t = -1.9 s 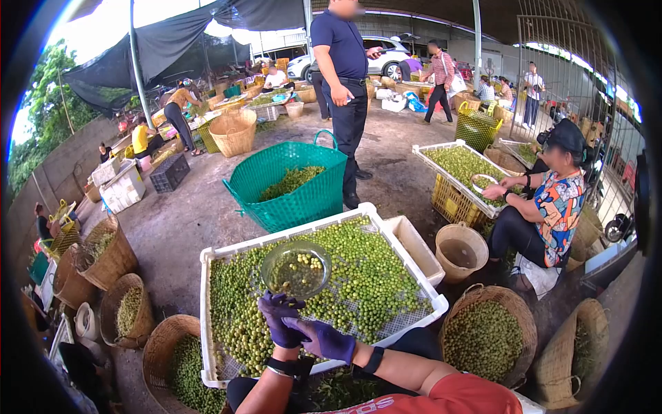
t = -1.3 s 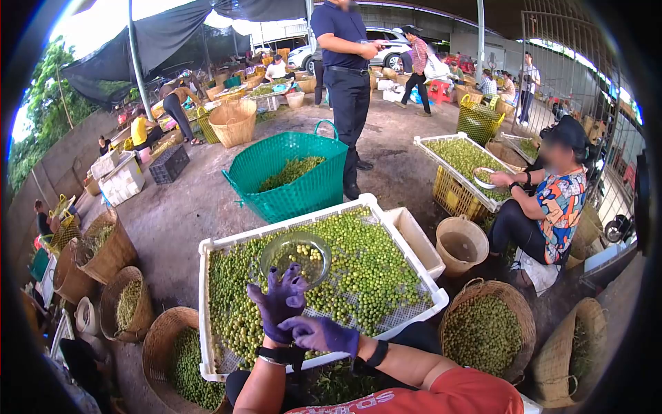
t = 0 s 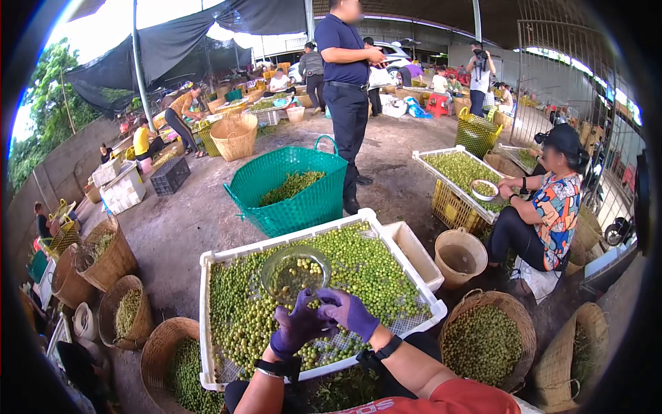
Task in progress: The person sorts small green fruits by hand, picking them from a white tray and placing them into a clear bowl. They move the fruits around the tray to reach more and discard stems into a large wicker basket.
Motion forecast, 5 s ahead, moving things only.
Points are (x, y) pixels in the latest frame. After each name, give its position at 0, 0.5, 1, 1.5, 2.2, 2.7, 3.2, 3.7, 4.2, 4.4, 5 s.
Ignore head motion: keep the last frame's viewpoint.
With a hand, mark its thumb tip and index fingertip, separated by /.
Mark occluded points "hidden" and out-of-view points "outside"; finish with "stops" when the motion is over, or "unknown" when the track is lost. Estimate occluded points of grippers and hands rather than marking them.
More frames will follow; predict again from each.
left hand: (275, 309)/(314, 292) (307, 308)/(280, 287) (297, 305)/(279, 288) (286, 301)/(279, 291) (279, 307)/(289, 302) (261, 304)/(294, 291) (273, 300)/(325, 296) (254, 318)/(297, 288) (280, 311)/(288, 296) (286, 312)/(285, 294) (302, 310)/(302, 300)
right hand: (323, 308)/(319, 292) (309, 331)/(305, 306) (304, 333)/(301, 305) (303, 335)/(292, 319) (310, 352)/(315, 342) (305, 347)/(303, 345) (324, 294)/(321, 295) (332, 298)/(324, 276) (296, 334)/(288, 309) (304, 326)/(295, 307) (301, 335)/(293, 327)

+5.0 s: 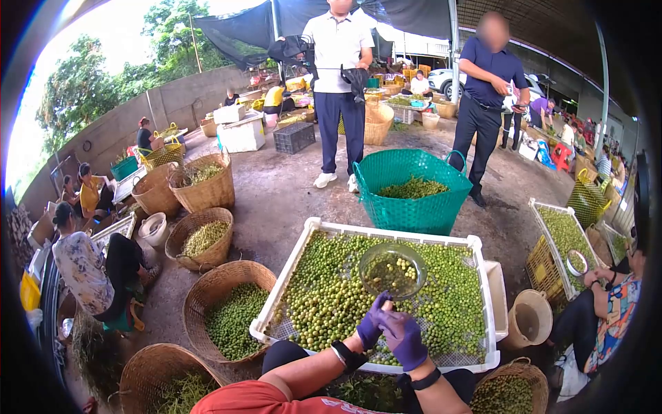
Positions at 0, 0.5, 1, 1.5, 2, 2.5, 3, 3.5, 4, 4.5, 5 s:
left hand: (389, 305)/(392, 296) (359, 287)/(366, 282) (363, 285)/(364, 282) (366, 288)/(370, 280) (411, 334)/(400, 320) (415, 339)/(413, 339) (416, 357)/(415, 354) (398, 309)/(405, 308) (394, 309)/(395, 309) (396, 313)/(396, 307) (396, 317)/(393, 302)
right hand: (382, 327)/(380, 316) (372, 335)/(366, 310) (367, 338)/(363, 314) (358, 349)/(349, 331) (416, 300)/(431, 281) (412, 299)/(428, 279) (401, 306)/(401, 294) (405, 304)/(413, 288) (398, 311)/(402, 295) (401, 311)/(402, 297) (476, 310)/(493, 294)

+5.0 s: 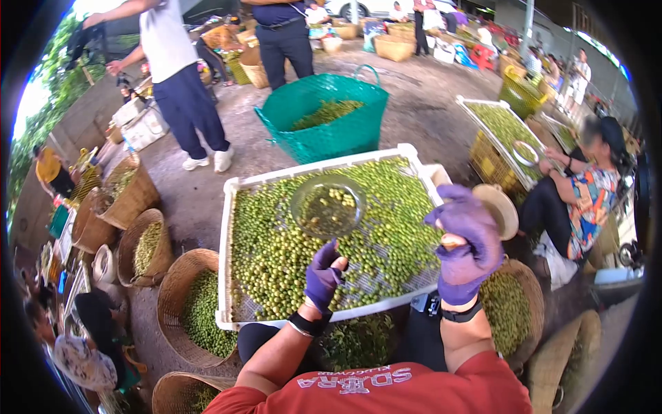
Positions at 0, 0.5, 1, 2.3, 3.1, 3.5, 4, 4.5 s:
left hand: (345, 260)/(336, 243) (347, 263)/(342, 248) (312, 254)/(308, 246) (277, 277)/(277, 274) (289, 281)/(287, 280) (293, 287)/(287, 275) (295, 289)/(294, 285) (301, 304)/(301, 298)
right hand: (431, 244)/(448, 220) (543, 285)/(551, 236) (504, 258)/(522, 220) (315, 279)/(312, 279) (335, 279)/(330, 271) (319, 291)/(314, 288) (318, 289)/(313, 278) (331, 290)/(329, 285)

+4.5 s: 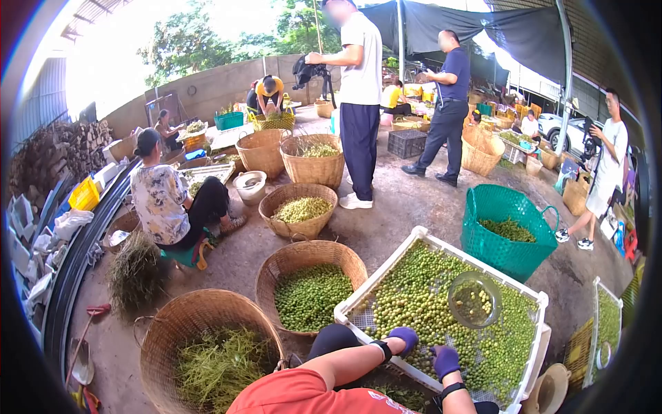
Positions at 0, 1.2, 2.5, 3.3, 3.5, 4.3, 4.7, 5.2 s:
left hand: (405, 348)/(409, 345) (424, 344)/(433, 328) (430, 355)/(434, 350) (415, 337)/(418, 328) (409, 340)/(408, 338) (406, 354)/(407, 349) (405, 347)/(407, 341) (407, 327)/(407, 325)
right hand: (431, 355)/(432, 352) (430, 351)/(436, 338) (436, 348)/(436, 337) (438, 350)/(438, 347) (435, 354)/(434, 351) (451, 342)/(451, 337) (449, 341)/(446, 345) (427, 350)/(430, 342)

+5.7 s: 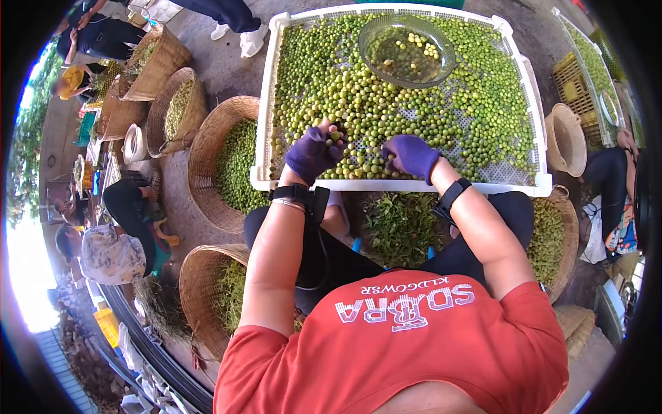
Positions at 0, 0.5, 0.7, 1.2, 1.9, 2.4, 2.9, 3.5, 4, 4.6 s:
handful of small green fruits: (334, 137) (346, 139) (351, 139) (363, 141) (361, 136) hidden hidden hidden (353, 138) hidden
left hand: (335, 134)/(335, 132) (352, 156)/(354, 148) (353, 158)/(353, 154) (362, 130)/(364, 130) (356, 129)/(362, 122) (363, 167)/(368, 156) (374, 168)/(376, 166) (385, 171)/(383, 171) (359, 142)/(358, 131) (373, 176)/(380, 168)
right hand: (392, 160)/(389, 154) (380, 141)/(377, 138) (391, 128)/(388, 133) (432, 104)/(424, 99) (424, 129)/(421, 119) (389, 169)/(390, 169) (398, 168)/(392, 164) (396, 172)/(394, 162) (432, 121)/(422, 122) (399, 165)/(398, 156)

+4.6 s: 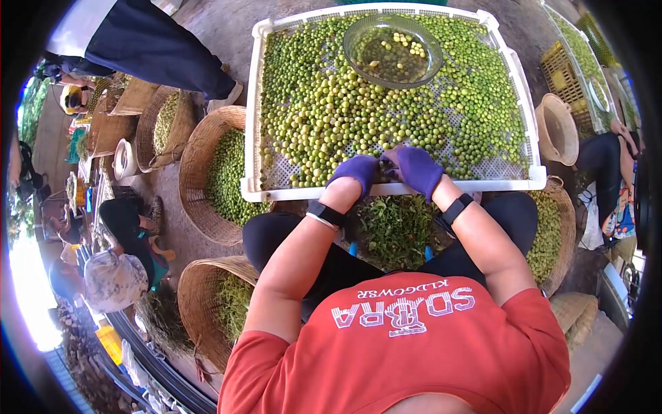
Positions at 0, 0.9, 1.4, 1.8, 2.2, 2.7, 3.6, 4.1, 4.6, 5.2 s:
left hand: (365, 181)/(371, 173) (359, 145)/(365, 137) (364, 159)/(369, 151) (364, 146)/(365, 143) (379, 138)/(379, 137) (386, 157)/(390, 146) (382, 142)/(386, 132) (405, 160)/(409, 156) (404, 165)/(406, 159) (401, 163)/(403, 159)
right hand: (390, 169)/(389, 159) (384, 104)/(390, 93) (383, 138)/(385, 136) (477, 136)/(478, 134) (467, 149)/(470, 145) (416, 140)/(417, 137) (414, 135)/(416, 127) (427, 147)/(428, 140) (420, 170)/(419, 165) (420, 138)/(419, 133)

